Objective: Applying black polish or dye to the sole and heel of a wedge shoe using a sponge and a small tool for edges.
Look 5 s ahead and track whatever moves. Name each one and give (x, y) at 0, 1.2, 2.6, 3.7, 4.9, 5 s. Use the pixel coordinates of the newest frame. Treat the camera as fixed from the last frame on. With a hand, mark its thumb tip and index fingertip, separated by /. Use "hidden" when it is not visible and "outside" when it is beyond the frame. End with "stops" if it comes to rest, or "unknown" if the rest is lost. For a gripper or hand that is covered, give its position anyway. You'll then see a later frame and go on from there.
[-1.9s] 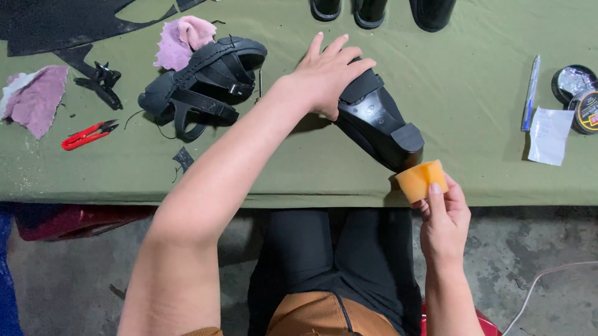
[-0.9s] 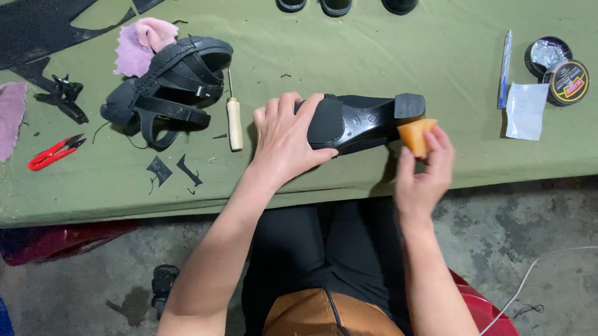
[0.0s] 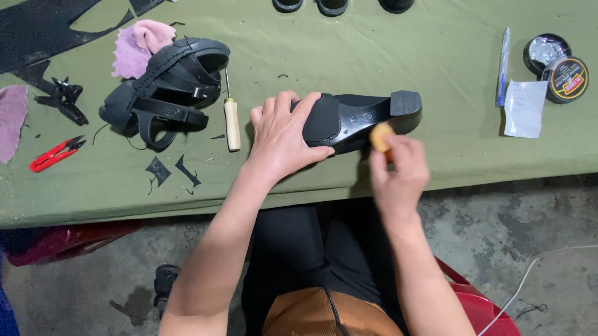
orange sponge: (381, 137) (367, 135) (336, 157) (436, 136) (447, 81) (431, 80)
left hand: (325, 151)/(316, 98) (324, 152)/(315, 98) (295, 156)/(284, 98) (298, 154)/(286, 99) (297, 149)/(271, 100) (297, 150)/(267, 102)
right hand: (381, 148)/(385, 139) (370, 146)/(374, 129) (336, 167)/(343, 152) (435, 146)/(446, 131) (452, 92)/(458, 75) (437, 88)/(440, 74)

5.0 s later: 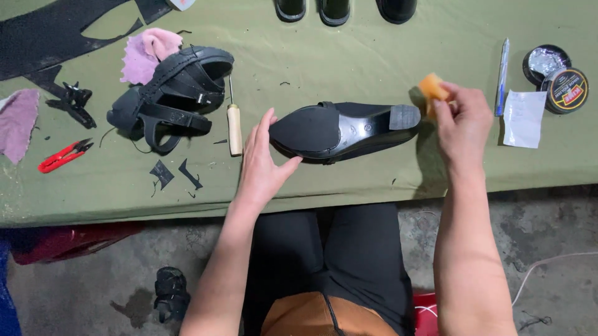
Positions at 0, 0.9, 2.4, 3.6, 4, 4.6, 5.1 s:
black heeled loafer: (343, 130) (343, 115) (333, 110) (328, 110) stops
orange sponge: (433, 91) (402, 156) (371, 123) (335, 122) (345, 120) (350, 135) (350, 125)
left hand: (299, 157)/(271, 110) (298, 104)/(255, 61) (367, 175)/(339, 140) (345, 174)/(335, 152) stops
right hand: (438, 99)/(441, 85) (410, 163)/(403, 151) (377, 124)/(380, 106) (344, 128)/(328, 129) (361, 127)/(346, 117) (358, 140)/(347, 130) (355, 138)/(355, 122)

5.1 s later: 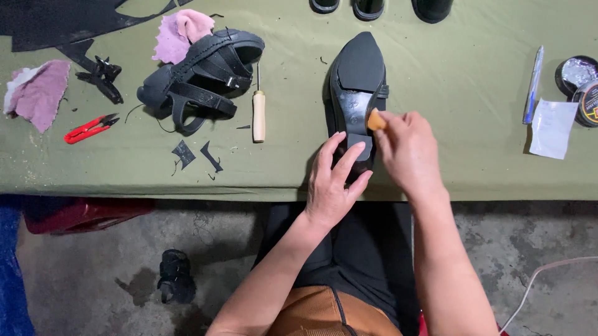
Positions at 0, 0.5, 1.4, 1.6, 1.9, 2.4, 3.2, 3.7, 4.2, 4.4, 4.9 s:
orange sponge: (376, 120) (389, 115) (377, 184) (362, 181) (362, 190) (398, 172) (398, 51) (352, 47) (364, 33) (366, 40) (372, 61)
left hand: (368, 168)/(360, 143) (366, 169)/(359, 145) (335, 177)/(358, 143) (328, 167)/(357, 145) (324, 161)/(355, 145) (332, 163)/(355, 143) (340, 99)/(360, 76) (337, 100)/(353, 81) (333, 102)/(354, 87) stops
right hand: (379, 134)/(381, 118) (400, 129)/(394, 110) (393, 197)/(380, 183) (366, 190)/(355, 185) (372, 199)/(360, 195) (414, 187)/(402, 172) (419, 55)/(401, 42) (360, 35)/(351, 29) (368, 33)/(359, 27) (376, 47)/(365, 47) (377, 59)/(368, 56)

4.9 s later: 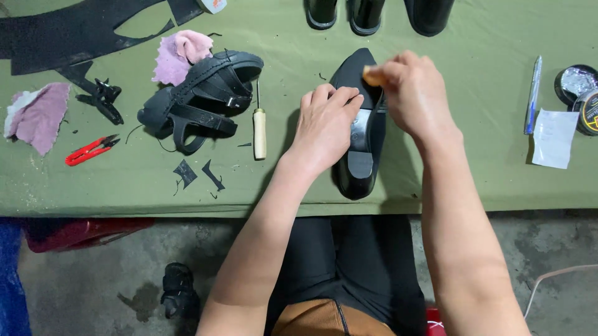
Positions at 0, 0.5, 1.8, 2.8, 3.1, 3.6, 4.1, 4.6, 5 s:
orange sponge: (373, 77) (389, 78) (395, 107) (391, 116) (382, 159) (411, 136) (351, 129) (383, 133) (400, 165)
left hand: (332, 120)/(358, 100) (334, 117)/(359, 102) (344, 117)/(359, 103) (342, 116)/(358, 105) (344, 116)/(358, 105) (333, 104)/(355, 89) (363, 187)/(341, 150) stops
right hand: (378, 75)/(369, 72) (404, 83)/(392, 65) (399, 120)/(399, 101) (400, 130)/(396, 114) (392, 161)/(386, 158) (423, 146)/(413, 131) (367, 129)/(353, 129) (391, 142)/(383, 124) (416, 170)/(402, 154)

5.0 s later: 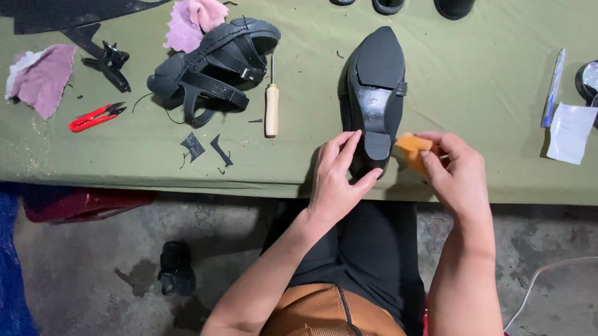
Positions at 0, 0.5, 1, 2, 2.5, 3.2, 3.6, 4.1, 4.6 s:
black heeled loafer: (376, 103) (378, 101) (384, 97) (383, 105) (382, 105) (382, 106) (385, 107) stops
orange sponge: (415, 149) (446, 148) (458, 147) (469, 116) (474, 113) (472, 110) (475, 106) (482, 124) (488, 116)
left hand: (377, 168)/(359, 132) (393, 163)/(359, 125) (372, 155)/(355, 121) (335, 149)/(343, 109) (335, 150)/(342, 109) (336, 147)/(334, 110) stops
right hand: (431, 155)/(418, 139) (452, 146)/(453, 132) (464, 143)/(465, 131) (475, 128)/(476, 110) (482, 135)/(476, 118) (475, 133)/(471, 115) (473, 115)/(474, 122) (482, 141)/(495, 119) (482, 127)/(518, 104)

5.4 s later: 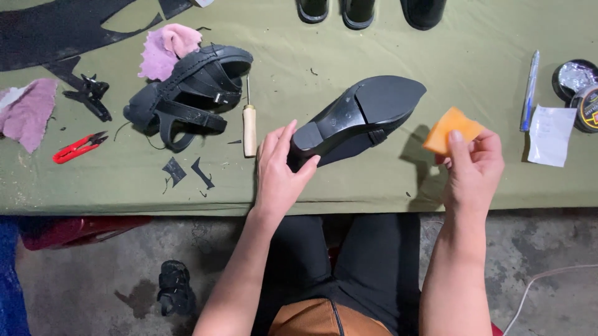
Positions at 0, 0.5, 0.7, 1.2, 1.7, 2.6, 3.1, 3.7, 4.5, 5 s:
black heeled loafer: (357, 119) (362, 122) (361, 125) (363, 131) (358, 136) (368, 130) (368, 130) (362, 127) (357, 127) (355, 128)
orange sponge: (453, 132) (405, 155) (445, 152) (481, 117) (361, 91) (423, 61) (476, 68) (466, 115) (440, 136) (443, 141)
left hand: (314, 157)/(294, 122) (326, 164)/(313, 136) (318, 168)/(314, 146) (323, 168)/(322, 157) (324, 169)/(321, 159) (323, 167)/(323, 157) (327, 166)/(322, 155) (322, 166)/(314, 149) (324, 163)/(302, 142) (323, 163)/(301, 141)
right hand: (456, 133)/(464, 130) (402, 164)/(430, 143) (440, 156)/(475, 142) (474, 126)/(518, 106) (389, 95)/(360, 77) (441, 71)/(430, 54) (488, 83)/(489, 58) (464, 120)/(493, 113) (439, 141)/(464, 129) (438, 144)/(465, 137)

